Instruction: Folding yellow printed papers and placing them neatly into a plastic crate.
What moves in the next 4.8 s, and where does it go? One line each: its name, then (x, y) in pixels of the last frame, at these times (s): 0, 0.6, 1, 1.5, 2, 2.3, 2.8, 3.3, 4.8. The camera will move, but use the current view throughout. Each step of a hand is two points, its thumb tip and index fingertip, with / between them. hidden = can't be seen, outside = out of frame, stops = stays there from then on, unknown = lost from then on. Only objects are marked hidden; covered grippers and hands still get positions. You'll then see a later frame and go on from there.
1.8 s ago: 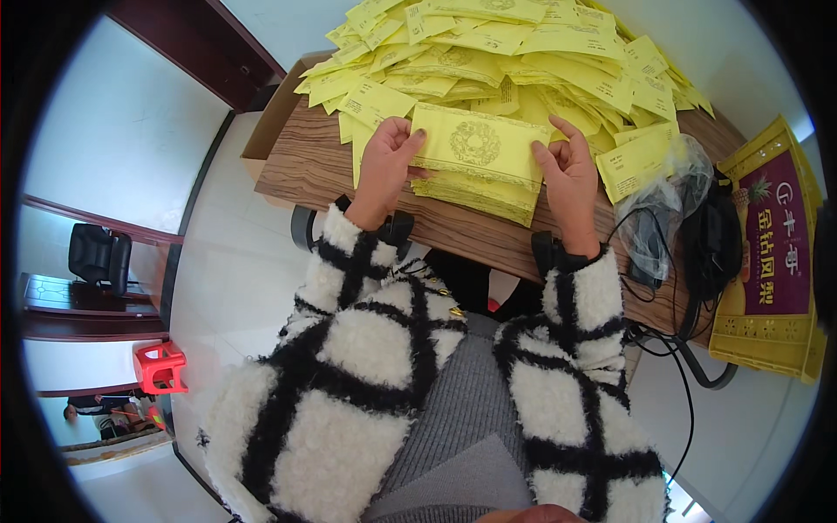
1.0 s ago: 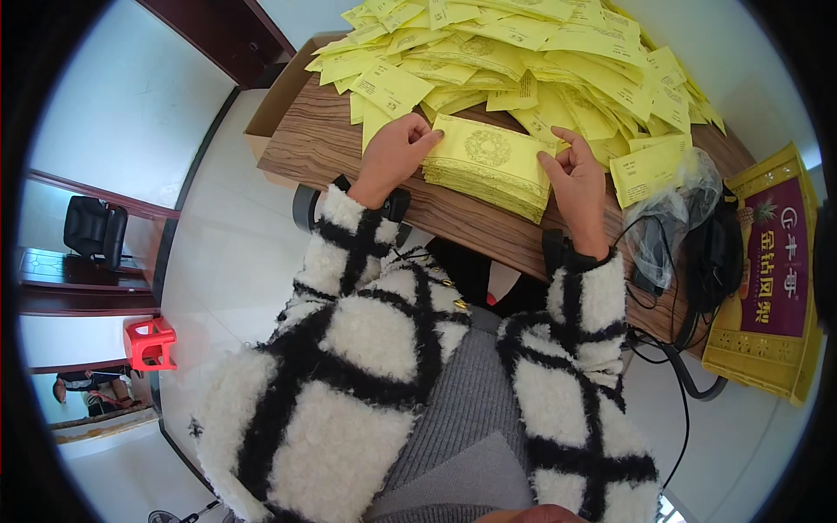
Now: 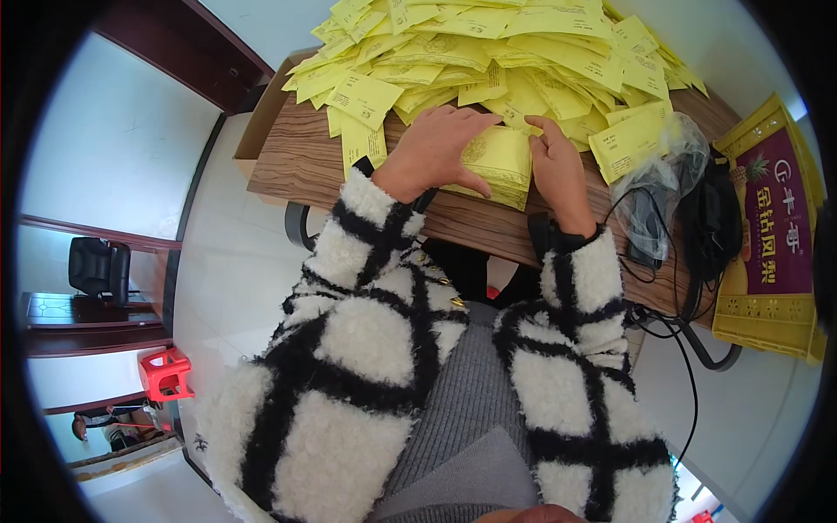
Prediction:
stack of yellow paper packets: (489, 160) (479, 164) (464, 159) (470, 156) (433, 159) (464, 151) (465, 148) (457, 131) (462, 158)
left hand: (487, 190)/(497, 117) (467, 192)/(480, 107) (481, 228)/(483, 138) unknown
right hand: (534, 138)/(530, 123) (511, 138)/(521, 116) (494, 156)/(502, 130) (498, 155)/(504, 129) (446, 170)/(470, 123) (434, 180)/(470, 125) (438, 184)/(470, 132) (454, 167)/(461, 121) (457, 204)/(474, 145)

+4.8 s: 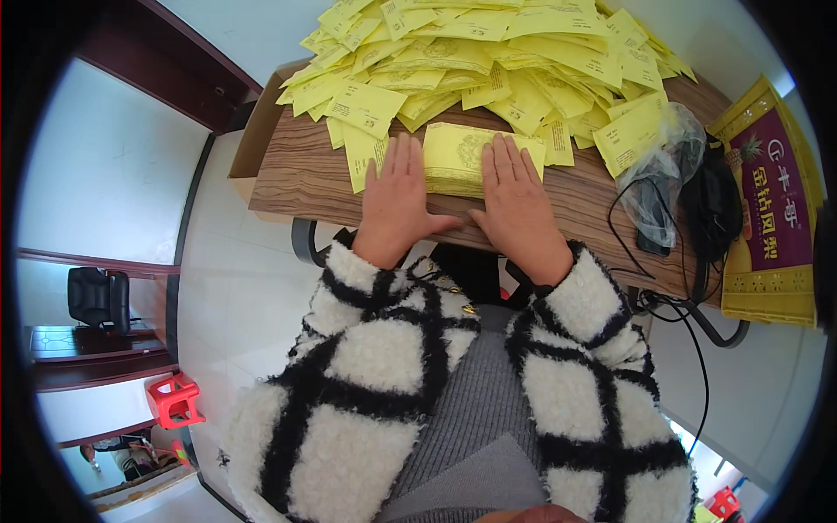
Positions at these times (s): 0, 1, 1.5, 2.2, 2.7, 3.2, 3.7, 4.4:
left hand: (454, 218)/(419, 138) (480, 233)/(472, 147) (478, 220)/(468, 149) (479, 225)/(468, 140) (477, 227)/(473, 146) (475, 223)/(473, 149) (447, 213)/(431, 142) (480, 216)/(476, 137)
right hand: (475, 208)/(489, 147) (505, 204)/(536, 148) (448, 212)/(476, 153) (456, 210)/(488, 152) (476, 201)/(511, 151) (456, 202)/(488, 146) (452, 209)/(485, 150) (458, 202)/(495, 146)

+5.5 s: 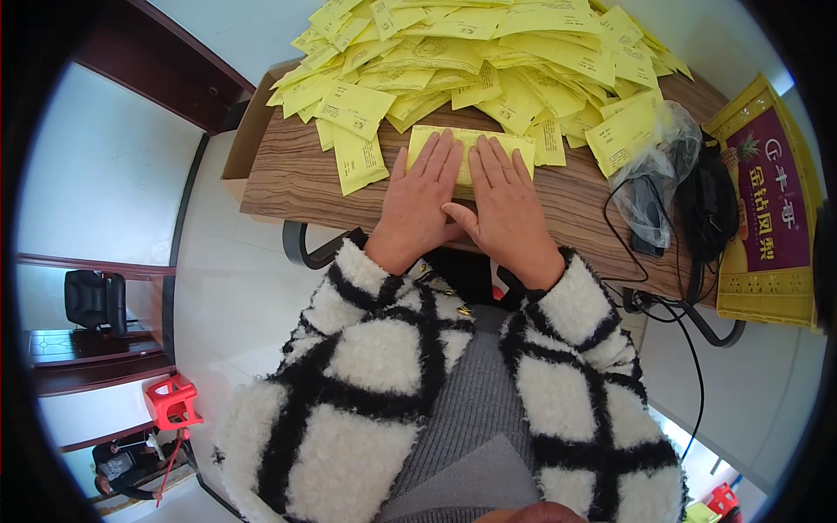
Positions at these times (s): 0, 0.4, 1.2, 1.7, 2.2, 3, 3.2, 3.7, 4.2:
stack of yellow paper packets: (469, 160) (472, 161) (473, 163) (477, 171) (494, 171) (479, 176) (481, 180) (490, 170) (485, 171)
left hand: (468, 219)/(459, 145) (454, 216)/(435, 141) unknown
right hand: (447, 206)/(478, 150) (452, 209)/(484, 152) (451, 209)/(480, 153) (495, 202)/(526, 160) (565, 170)/(559, 163) (553, 168)/(548, 155) (550, 171)/(551, 153) (575, 166)/(569, 142) (564, 166)/(543, 144)

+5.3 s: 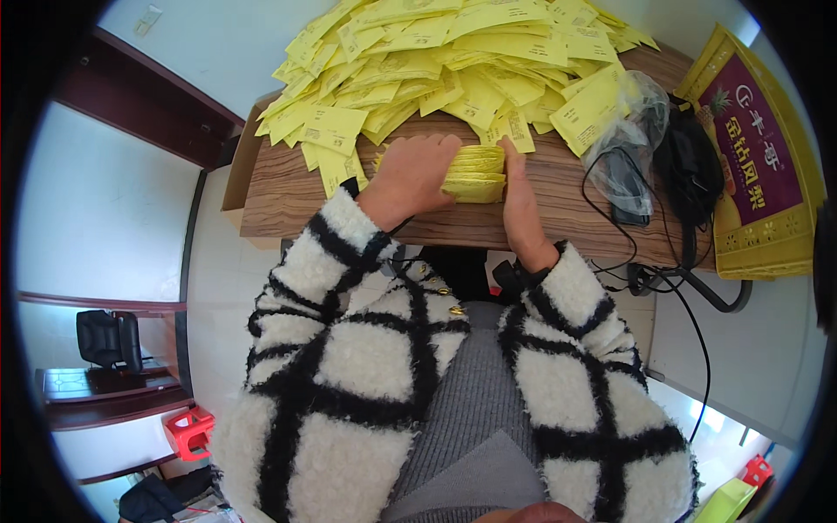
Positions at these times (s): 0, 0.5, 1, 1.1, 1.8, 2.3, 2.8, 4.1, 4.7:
stack of yellow paper packets: (451, 171) (451, 123) (478, 84) (482, 78) (484, 83) (486, 87) (494, 95) (479, 93) (477, 96)
yellow printed paper packet: (587, 112) (587, 112) (592, 103) (597, 99) (598, 88) (584, 97) (539, 99) hidden hidden
left hand: (449, 192)/(452, 149) (462, 150)/(452, 105) (440, 74)/(477, 68) (441, 73)/(479, 66) unknown
right hand: (521, 158)/(505, 138) (552, 137)/(537, 121) (589, 109)/(609, 106) (593, 107)/(618, 105) (593, 87)/(621, 76) (594, 61)/(572, 46) (527, 60)/(503, 56) (514, 75)/(512, 62) (521, 77)/(513, 60)

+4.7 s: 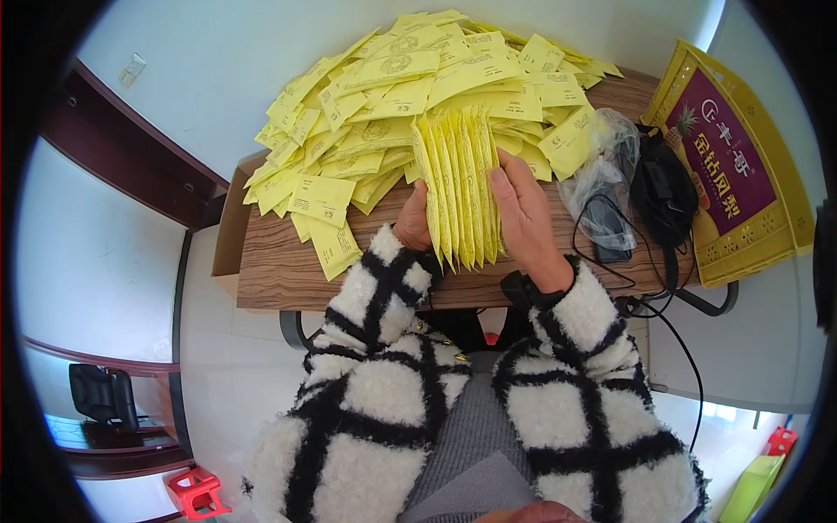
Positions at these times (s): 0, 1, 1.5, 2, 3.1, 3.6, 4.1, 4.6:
right hand: (495, 173)/(487, 153) (492, 180)/(496, 149) (490, 183)/(498, 150) (491, 184)/(497, 153) (492, 184)/(501, 151) (490, 185)/(498, 153) (475, 196)/(493, 152) (474, 196)/(492, 154)

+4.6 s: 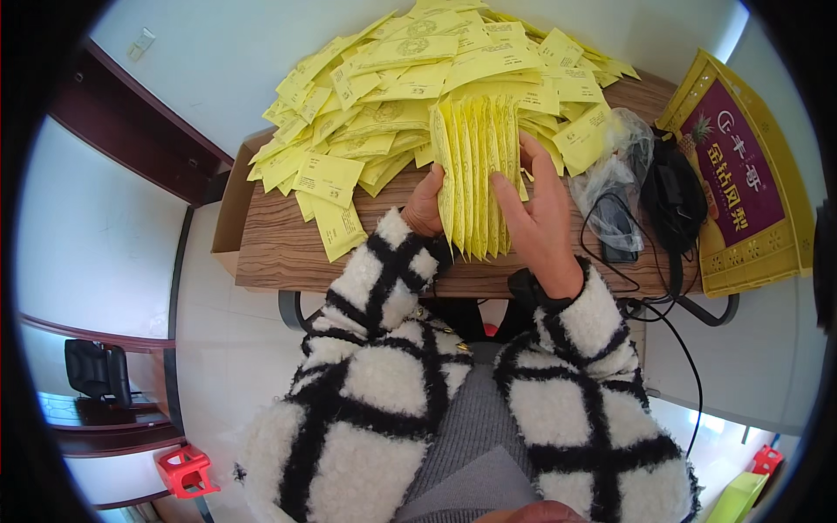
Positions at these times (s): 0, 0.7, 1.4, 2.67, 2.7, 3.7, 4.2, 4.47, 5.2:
stack of yellow paper packets: (477, 175) (479, 176) (482, 174) (497, 149) (497, 149) (483, 155) (466, 149) (455, 144) (460, 142)
yellow printed paper packet: (585, 139) (585, 139) (585, 139) (596, 131) (596, 131) (591, 96) (526, 112) (503, 111) (501, 122)
right hand: (498, 179)/(519, 138) (488, 187)/(522, 137) (476, 191)/(525, 136) (548, 161)/(564, 148) (548, 161)/(566, 147) (623, 135)/(649, 113) (554, 152)/(581, 116) (529, 167)/(551, 130) (538, 175)/(533, 168)

